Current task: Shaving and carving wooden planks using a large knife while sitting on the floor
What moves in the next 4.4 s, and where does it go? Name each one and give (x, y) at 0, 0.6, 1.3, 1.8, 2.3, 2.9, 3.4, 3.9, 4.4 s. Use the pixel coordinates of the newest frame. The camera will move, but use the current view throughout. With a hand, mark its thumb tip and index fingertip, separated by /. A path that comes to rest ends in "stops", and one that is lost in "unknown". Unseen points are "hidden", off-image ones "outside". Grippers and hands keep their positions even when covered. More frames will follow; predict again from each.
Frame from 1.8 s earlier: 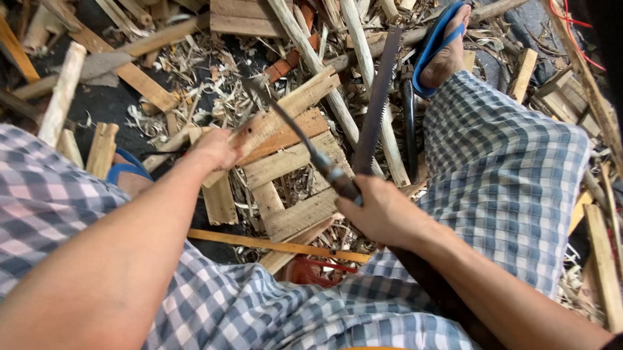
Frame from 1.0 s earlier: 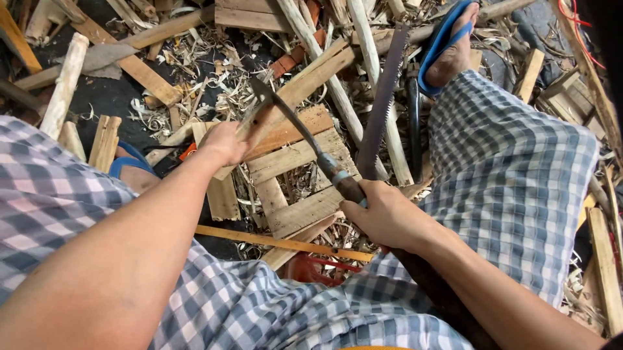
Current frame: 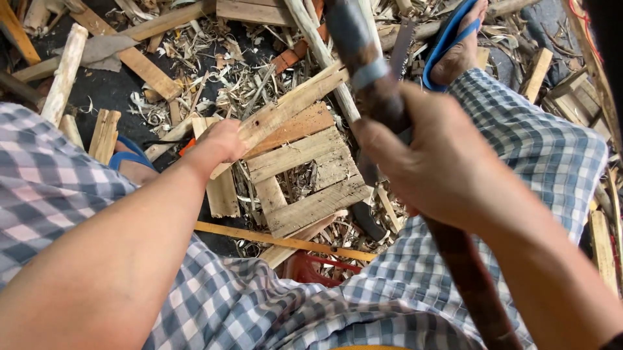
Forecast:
long-handled curved knife: (378, 92) (354, 160) (355, 176) (355, 148) (354, 184) (375, 103) (351, 178) (355, 184) (401, 30)
left hand: (237, 148)/(241, 141) (247, 148)/(244, 135) (246, 144)/(244, 133) (250, 155)/(248, 145) (254, 152)/(251, 143) (246, 149)/(246, 141) (248, 147)/(248, 139) (243, 125)/(241, 130) (242, 151)/(240, 149)
right hand: (361, 138)/(369, 145) (350, 189)/(356, 188) (353, 195)/(357, 204) (354, 173)/(354, 174) (351, 206)/(356, 212) (360, 153)/(360, 149) (355, 202)/(359, 204) (356, 205)/(359, 210) (376, 80)/(405, 103)

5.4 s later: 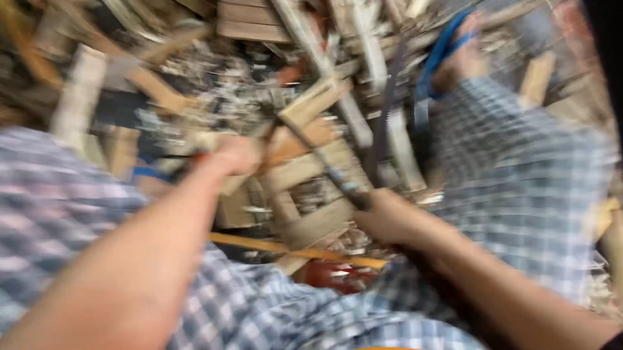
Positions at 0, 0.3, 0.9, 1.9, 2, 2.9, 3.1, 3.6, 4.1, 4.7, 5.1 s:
long-handled curved knife: (356, 196) (345, 191) (359, 134) (345, 192) (342, 139) (345, 190) (352, 178) (356, 184) (346, 187) (362, 113) (343, 196)
pale split wooden plank with knot holes: (281, 122) (277, 121) (275, 123) (276, 121) (277, 123) (272, 126) (277, 124) (280, 134) (270, 123) (272, 124) (269, 130)
left hand: (241, 164)/(237, 158) (241, 161)/(238, 151) (235, 162)/(243, 158) (247, 157)/(242, 149) (236, 163)/(240, 156) (238, 151)/(244, 145) (245, 158)/(255, 130) (243, 156)/(237, 138) (230, 154)/(228, 138) (245, 148)/(239, 130) (242, 143)/(239, 139)
right hand: (338, 213)/(355, 211) (343, 213)/(348, 219) (347, 167)/(343, 164) (346, 212)/(351, 218) (340, 170)/(342, 175) (338, 203)/(347, 207) (346, 185)/(348, 188) (349, 197)/(355, 199) (341, 194)/(351, 192) (342, 141)/(350, 157) (337, 206)/(348, 215)

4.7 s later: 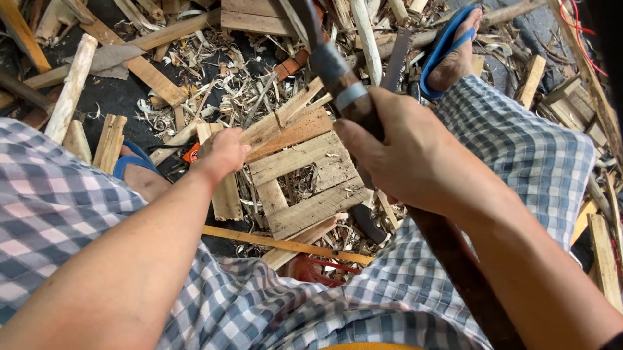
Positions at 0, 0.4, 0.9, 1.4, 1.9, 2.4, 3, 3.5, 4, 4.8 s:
long-handled curved knife: (360, 112) (344, 195) (344, 189) (346, 193) (352, 183) (364, 170) (356, 176) (386, 170) (358, 167) (356, 165)
pale split wooden plank with knot holes: (272, 123) (269, 129) (262, 123) (272, 123) (267, 100) (258, 88) (259, 91) (218, 66) (251, 19) (286, 69)
left hand: (245, 148)/(239, 129) (242, 142)/(239, 139) (244, 145)/(243, 140) (241, 132)/(245, 136) (253, 115)/(243, 124) (223, 90)/(218, 128) (231, 100)/(229, 131) (242, 93)/(207, 96) (240, 49)/(270, 39) (273, 106)/(279, 103)
right hand: (340, 140)/(348, 156) (338, 205)/(349, 214) (330, 205)/(346, 207) (338, 205)/(351, 210) (342, 197)/(355, 204) (353, 180)/(361, 195) (346, 188)/(354, 201) (378, 163)/(382, 179) (341, 161)/(346, 169) (343, 176)/(342, 172)

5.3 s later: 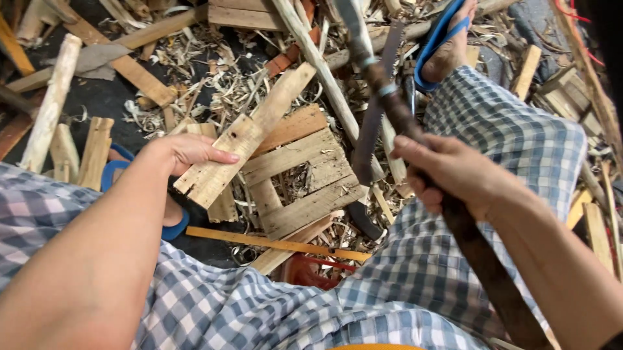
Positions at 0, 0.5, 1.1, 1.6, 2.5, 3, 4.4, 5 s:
long-handled curved knife: (399, 112) (352, 194) (349, 186) (334, 153) (334, 178) (333, 191) (333, 187) (333, 194)
pale split wooden plank with knot holes: (248, 133) (264, 138) (267, 137) (270, 133) (261, 135) stops
left hand: (226, 157)/(224, 149) (253, 165)/(231, 142) (270, 165)/(248, 139) (267, 161)/(249, 133) (224, 172)/(213, 149) (221, 170)/(213, 151) (221, 174)/(210, 151) (222, 171)/(216, 153)
right hand: (399, 143)/(400, 157) (367, 226)/(376, 242) (352, 212)/(347, 204) (320, 146)/(331, 163) (326, 190)/(330, 192) (325, 204)/(336, 212) (323, 193)/(329, 203) (320, 208)/(339, 215)

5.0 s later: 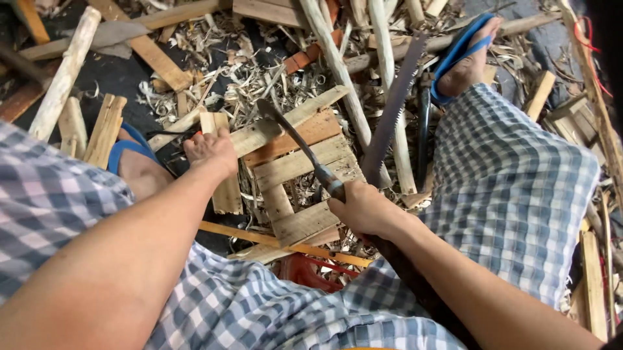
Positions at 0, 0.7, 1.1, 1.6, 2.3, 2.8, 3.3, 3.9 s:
long-handled curved knife: (341, 193) (339, 193) (344, 134) (336, 194) (344, 195) (355, 187) (350, 192) (341, 195)
left hand: (224, 159)/(218, 140) (220, 152)/(215, 138) (216, 145)/(215, 141) (217, 140)/(211, 134) (217, 149)/(220, 135) (228, 142)/(230, 134) (233, 159)/(223, 151) (235, 172)/(220, 162)
right hand: (327, 207)/(346, 214) (317, 208)/(343, 210) (330, 151)/(334, 162) (323, 209)/(339, 215) (336, 205)/(347, 214) (346, 193)/(353, 205) (343, 198)/(347, 207) (321, 208)/(341, 215)

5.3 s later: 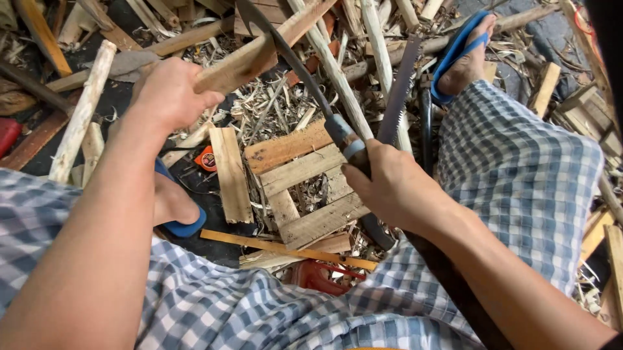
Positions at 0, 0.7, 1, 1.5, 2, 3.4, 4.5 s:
long-handled curved knife: (361, 160) (355, 200) (347, 201) (342, 200) (347, 196) (367, 163) (366, 186)
pale split wooden plank with knot holes: (248, 58) (285, 145) (275, 141) (275, 141) (275, 133) (259, 109) (259, 48)
left hand: (223, 98)/(203, 90) (265, 184)/(253, 182) (247, 172)/(240, 168) (250, 180)/(242, 176) (238, 150)/(235, 145) (274, 117)/(266, 105) (243, 20)/outside
right hand: (347, 172)/(358, 183) (342, 216)/(365, 215) (336, 213)/(349, 226) (329, 216)/(345, 217) (338, 208)/(346, 216) (353, 176)/(362, 189) (358, 181)/(351, 197)

